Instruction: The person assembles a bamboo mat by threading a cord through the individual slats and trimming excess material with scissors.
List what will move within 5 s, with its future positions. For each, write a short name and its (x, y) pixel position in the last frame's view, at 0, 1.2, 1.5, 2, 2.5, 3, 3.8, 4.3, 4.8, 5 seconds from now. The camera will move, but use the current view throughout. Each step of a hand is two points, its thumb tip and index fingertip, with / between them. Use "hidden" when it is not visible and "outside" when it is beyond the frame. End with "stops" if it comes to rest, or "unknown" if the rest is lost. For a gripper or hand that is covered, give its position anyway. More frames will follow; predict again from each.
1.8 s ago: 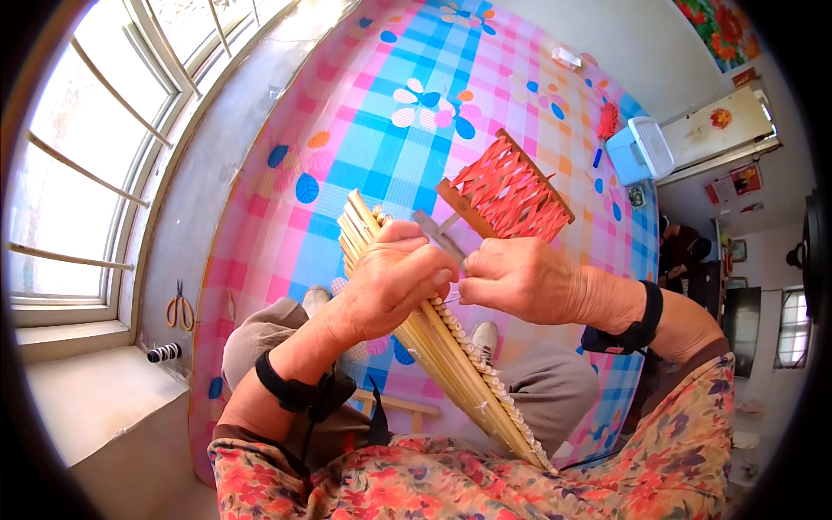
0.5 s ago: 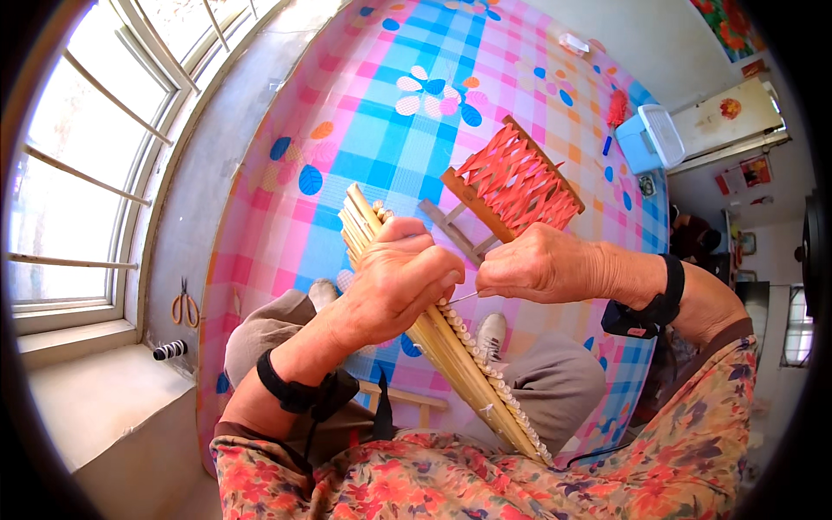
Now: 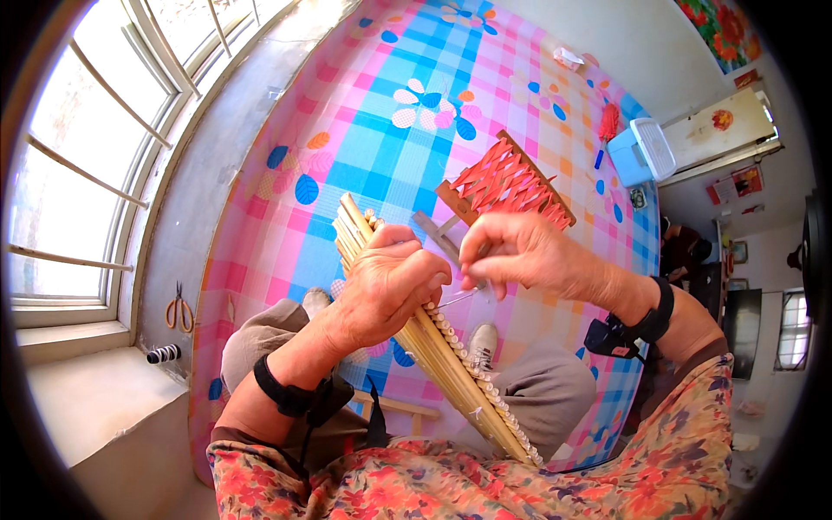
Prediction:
bamboo slat mat: (437, 348) (436, 349) (435, 349) (434, 350) (432, 349) (443, 357) (416, 323) (403, 312) (399, 315) (393, 322)
needle with white thread: (462, 295) (463, 312) (473, 294) (450, 306) (471, 280) (437, 312) (391, 341) (388, 358) (502, 292) (478, 348)
left hand: (435, 272)/(439, 280) (452, 293)/(448, 298) (446, 294)/(449, 289) (440, 289)/(443, 287) (426, 282)/(439, 277) (361, 289)/(371, 285) (349, 328)/(353, 333) (351, 324)/(351, 338) (361, 322)/(357, 340) (369, 342)/(342, 374)
right hand: (475, 265)/(464, 259) (483, 310)/(484, 303) (494, 302)/(494, 293) (466, 307)/(463, 297) (512, 269)/(504, 267) (447, 305)/(450, 297) (419, 343)/(419, 336) (423, 366)/(393, 357) (513, 297)/(496, 304) (493, 352)/(480, 351)

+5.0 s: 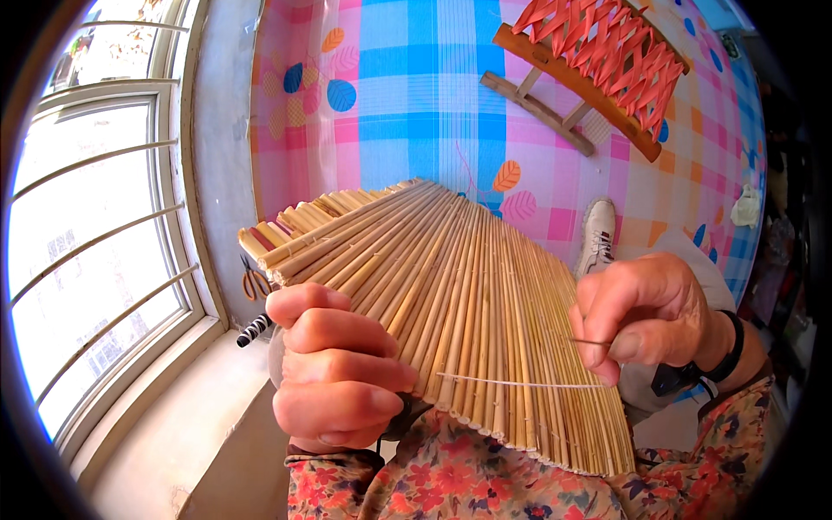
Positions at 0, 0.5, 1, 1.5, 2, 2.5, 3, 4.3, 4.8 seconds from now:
bamboo slat mat: (449, 309) (434, 304) (435, 304) (437, 308) (440, 323) (440, 368) (459, 324) (444, 323) (462, 312)
needle with white thread: (593, 343) (443, 367) (448, 365) (450, 364) (454, 339) hidden hidden hidden hidden
left hand: (398, 379)/(381, 405) (372, 382)/(359, 405) (382, 395)/(376, 401) (393, 368)/(376, 401) (420, 362)/(421, 354) (438, 271)/(452, 262) (475, 205)/(471, 200) (466, 210)/(468, 203) (493, 174)/(487, 178)
right hand: (615, 351)/(595, 352) (497, 369)/(463, 353) (504, 366)/(454, 357) (500, 364)/(452, 357) (519, 310)/(477, 319) (537, 256)/(496, 254) (577, 213)/(552, 208) (559, 217)/(519, 213) (590, 192)/(567, 182)

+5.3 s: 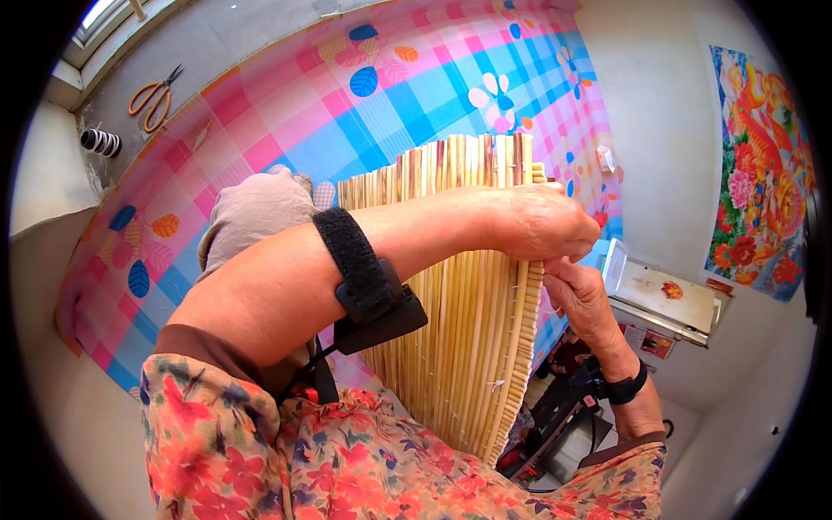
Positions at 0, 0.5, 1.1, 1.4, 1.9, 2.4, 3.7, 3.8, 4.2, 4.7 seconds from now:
bamboo slat mat: (452, 296) (452, 298) (455, 300) (466, 305) (563, 370) (547, 368) (481, 324) (483, 326) stops
needle with white thread: hidden hidden hidden hidden hidden hidden (444, 400) (442, 409) (440, 386) (436, 354)
left hand: (572, 255)/(566, 252) (571, 259)/(564, 254) (574, 245)/(562, 247) (575, 261)/(572, 259) (596, 331)/(629, 306) (540, 331)/(538, 296) (438, 324)/(443, 298) (438, 330)/(442, 303) (441, 343)/(444, 319) (431, 341)/(441, 316)
right hand: (541, 279)/(535, 270) (543, 275)/(536, 272) (506, 294)/(524, 248) (510, 329)/(528, 289) (605, 369)/(622, 333) (608, 347)/(626, 343) (438, 427)/(437, 426) (442, 424)/(444, 424) (457, 379)/(470, 362) (430, 349)/(427, 341)

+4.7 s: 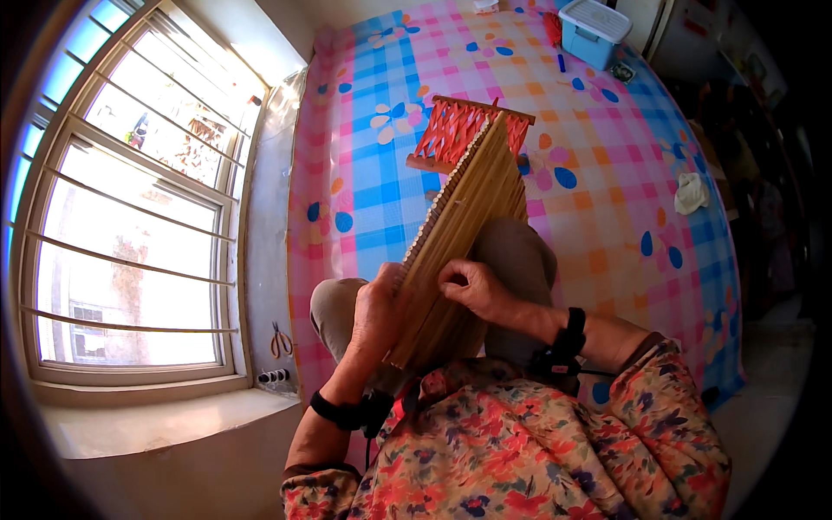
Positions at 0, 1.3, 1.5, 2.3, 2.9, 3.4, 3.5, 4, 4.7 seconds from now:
needle with white thread: (455, 285) (434, 280) (431, 283) (468, 273) (495, 265) (497, 221) (480, 223) (424, 275) (417, 277)
right hand: (436, 289)/(438, 286) (444, 285)/(439, 293) (442, 297)/(444, 298) (437, 289)/(441, 301) (516, 266)/(517, 265) (492, 214)/(493, 215) (479, 218)/(477, 220) (439, 283)/(429, 272) (440, 286)/(425, 275)

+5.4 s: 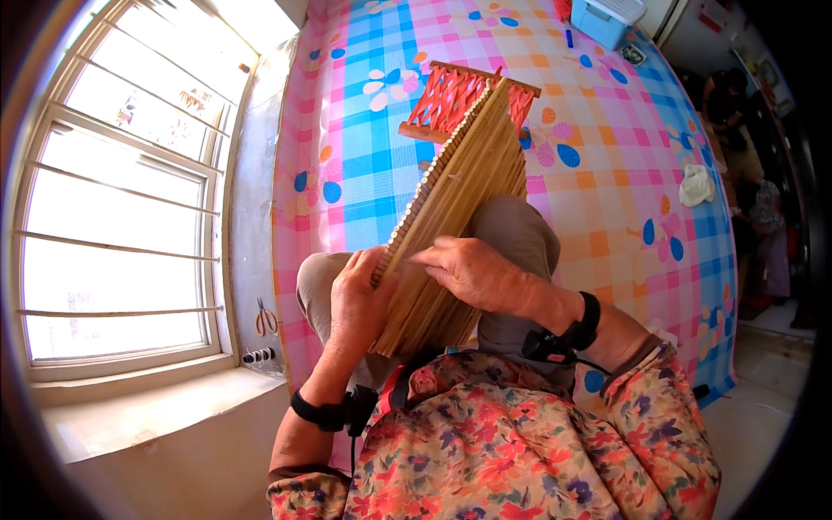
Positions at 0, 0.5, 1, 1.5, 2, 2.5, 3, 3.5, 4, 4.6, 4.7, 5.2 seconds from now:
bamboo slat mat: (451, 217) (456, 210) (461, 214) (459, 214) (457, 209) (458, 209) (459, 208) (460, 207) (471, 208) (474, 266) (471, 268) (449, 280)
needle with white thread: (407, 261) (428, 268) (446, 273) (442, 272) (437, 273) (437, 272) (439, 271) (435, 268) (436, 299) (436, 330) (435, 335) hidden
left hand: (395, 274)/(387, 253) (410, 284)/(401, 259) (417, 285)/(408, 257) (415, 282)/(408, 260) (412, 282)/(407, 259) (411, 283)/(407, 260) (414, 282)/(406, 257) (416, 280)/(406, 257) (425, 279)/(416, 257) (436, 354)/(440, 336) (433, 358)/(437, 341) (436, 371)/(441, 357)
right hand: (430, 270)/(415, 259) (443, 274)/(436, 265) (464, 281)/(457, 270) (455, 273)/(452, 266) (447, 278)/(451, 272) (448, 277)/(445, 268) (451, 274)/(447, 265) (443, 272)/(443, 268) (438, 264)/(435, 260) (463, 338)/(463, 351) (460, 342)/(462, 356) (471, 355)/(469, 352)

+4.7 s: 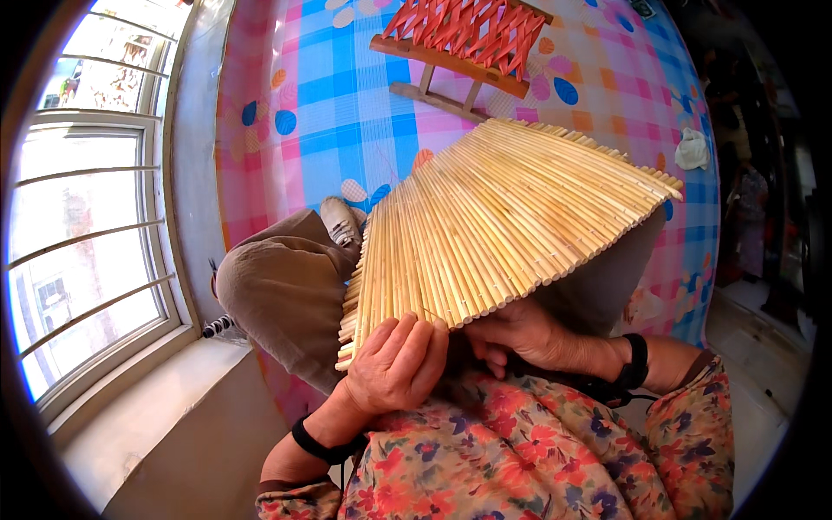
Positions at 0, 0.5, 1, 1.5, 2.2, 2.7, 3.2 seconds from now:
bamboo slat mat: (481, 227) (452, 243) (452, 238) (479, 219) (495, 213) (473, 225) (502, 204)
left hand: (434, 345)/(440, 326) (440, 363)/(448, 350) (441, 350)/(445, 329) (435, 332)/(443, 307) (426, 320)/(434, 298) (427, 320)/(433, 293) (422, 317)/(427, 294)
right hand: (467, 323)/(467, 338) (478, 337)/(473, 330) (474, 326)/(469, 327) (466, 310)/(464, 310) (452, 305)/(441, 311) (458, 299)/(451, 309) (442, 294)/(432, 290)

